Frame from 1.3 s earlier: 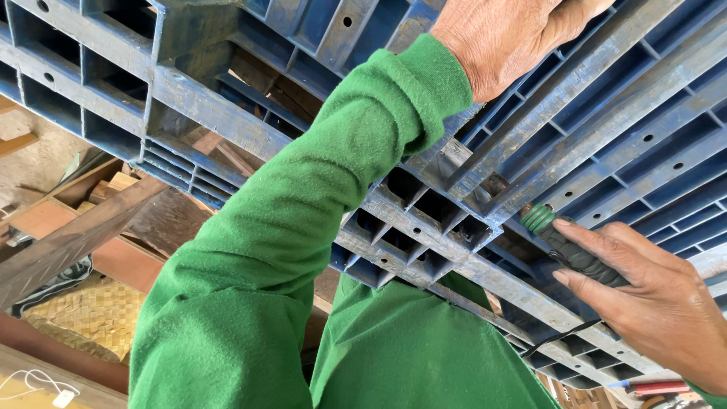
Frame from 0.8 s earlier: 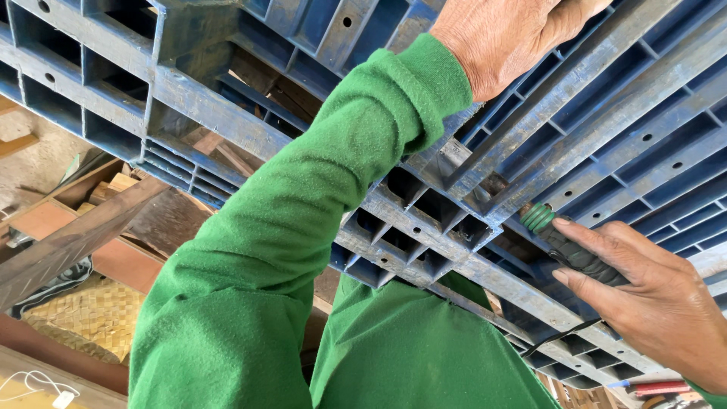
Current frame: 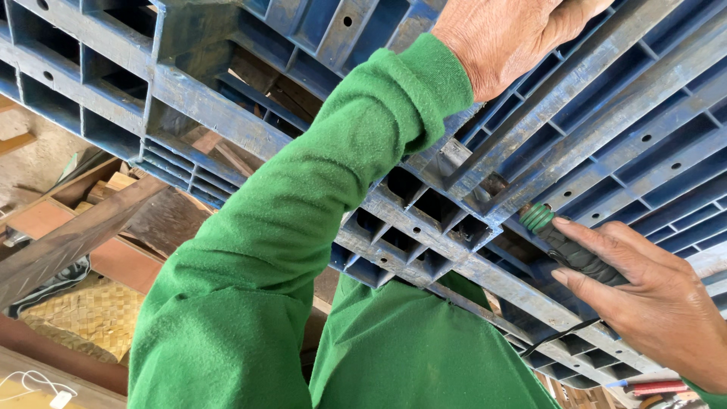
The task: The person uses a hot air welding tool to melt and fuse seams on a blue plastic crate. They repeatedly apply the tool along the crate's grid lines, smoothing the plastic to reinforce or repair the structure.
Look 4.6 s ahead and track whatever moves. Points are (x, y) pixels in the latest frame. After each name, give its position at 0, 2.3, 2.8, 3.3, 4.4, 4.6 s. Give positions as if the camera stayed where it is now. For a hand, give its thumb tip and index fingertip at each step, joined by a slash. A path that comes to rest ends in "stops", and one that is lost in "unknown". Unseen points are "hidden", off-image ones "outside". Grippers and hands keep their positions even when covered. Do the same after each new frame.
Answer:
green and black plastic welding iron: (537, 219) (531, 227) (550, 238) (539, 230) (431, 232) (388, 92)
right hand: (561, 283)/(555, 220) (566, 262)/(549, 239) (582, 276)/(564, 247) (575, 260)/(552, 243) (443, 347)/(481, 246) (354, 261)/(413, 172)

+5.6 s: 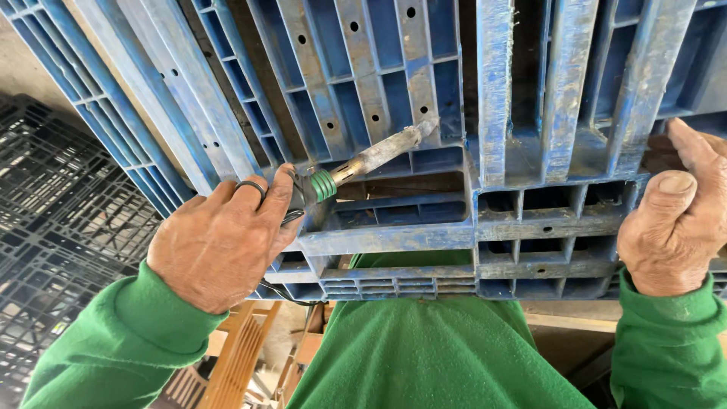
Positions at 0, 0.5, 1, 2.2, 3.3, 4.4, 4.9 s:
green and black plastic welding iron: (321, 185) (339, 172) (365, 163) (348, 165) (355, 128) (396, 168) (425, 227)
left hand: (293, 230)/(280, 173) (272, 197)/(304, 145) (305, 182)/(312, 139) (283, 183)/(305, 132) (273, 138)/(276, 100) (333, 205)/(335, 162) (373, 275)/(431, 188)
right hand: (668, 181)/(676, 135) (678, 184)/(674, 143) (675, 175)/(662, 143) (677, 169)/(660, 149) (671, 167)/(654, 150) (427, 250)/(446, 220) (428, 226)/(439, 184)

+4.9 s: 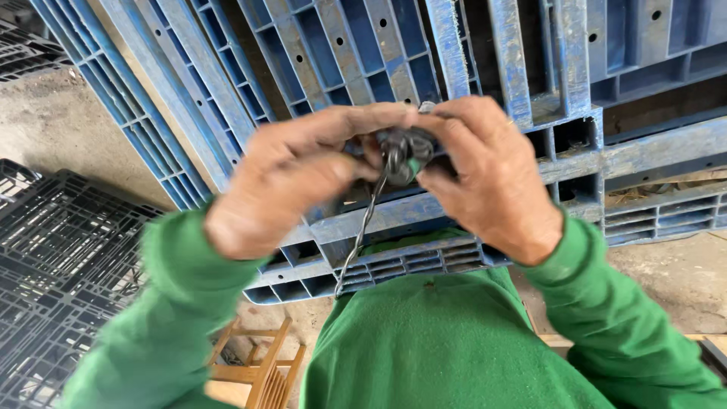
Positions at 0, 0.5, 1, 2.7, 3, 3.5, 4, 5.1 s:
green and black plastic welding iron: (407, 153) (387, 89) (431, 82) (446, 30) (468, 41) (356, 82) (354, 112) (389, 129)
left hand: (364, 174)/(400, 105) (440, 98)/(415, 92) (491, 99)/(453, 99) (506, 8)/(495, 18) (502, 34)/(488, 44) (334, 28)/(327, 25) (304, 116)/(319, 131) (383, 153)/(376, 153)
right hand: (416, 172)/(416, 124) (475, 89)/(476, 43) (538, 68)/(566, 34) unknown

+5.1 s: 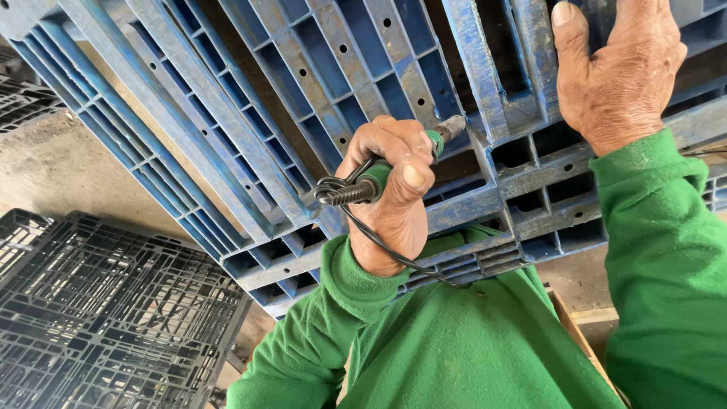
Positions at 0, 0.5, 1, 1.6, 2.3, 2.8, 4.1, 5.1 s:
green and black plastic welding iron: (427, 145) (406, 104) (377, 89) (362, 102) (376, 95) (379, 97) (362, 99) (364, 108)
left hand: (427, 174)/(412, 171) (389, 82)/(385, 96) (327, 47)/(341, 82) (308, 60)/(321, 95) (344, 52)/(343, 91) (354, 47)/(348, 92) (300, 54)/(313, 74) (303, 69)/(323, 98)

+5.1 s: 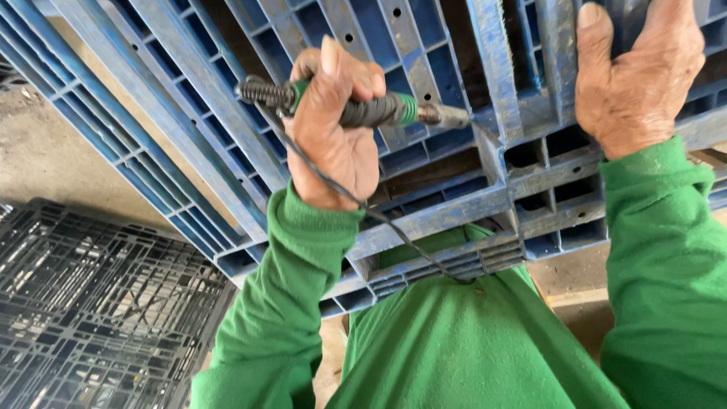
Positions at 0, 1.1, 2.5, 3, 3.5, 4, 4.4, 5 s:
green and black plastic welding iron: (393, 109) (398, 157) (430, 196) (399, 185) (370, 160) (366, 167) (372, 167) (381, 156)
left hand: (332, 65)/(347, 95) (365, 210)/(356, 213) (403, 247)/(415, 218) (372, 237)/(364, 205) (357, 204)/(338, 152) (347, 206)/(334, 161) (361, 201)/(345, 184) (362, 192)/(348, 151)
right hand: (598, 44)/outside (602, 38)/(633, 0) (605, 34)/(624, 20) (597, 39)/(623, 14) (600, 39)/outside (598, 47)/outside (598, 48)/outside (595, 49)/outside

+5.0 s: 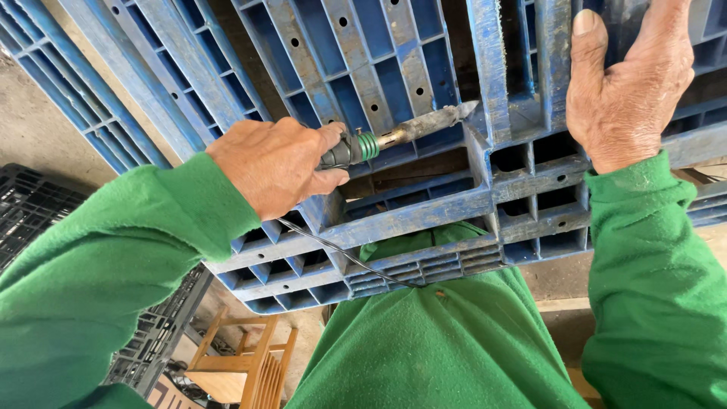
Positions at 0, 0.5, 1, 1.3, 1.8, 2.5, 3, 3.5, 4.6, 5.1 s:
green and black plastic welding iron: (365, 147) (359, 149) (359, 152) (359, 151) (353, 160) (354, 147) (354, 174) (345, 151) (434, 188) (440, 199)
left hand: (342, 182)/(332, 139) (335, 187)/(326, 134) (334, 187)/(326, 134) (333, 186)/(325, 133) (327, 201)/(325, 135) (333, 198)/(318, 125) (335, 222)/(326, 153) (326, 206)/(295, 161) (458, 265)/(435, 243) (355, 45)/(336, 7)
right hand: (589, 54)/outside (588, 50)/outside (588, 47)/outside (592, 44)/outside (586, 30)/outside (593, 45)/outside (602, 51)/outside (597, 48)/outside (457, 250)/(432, 206) (437, 238)/(454, 204)

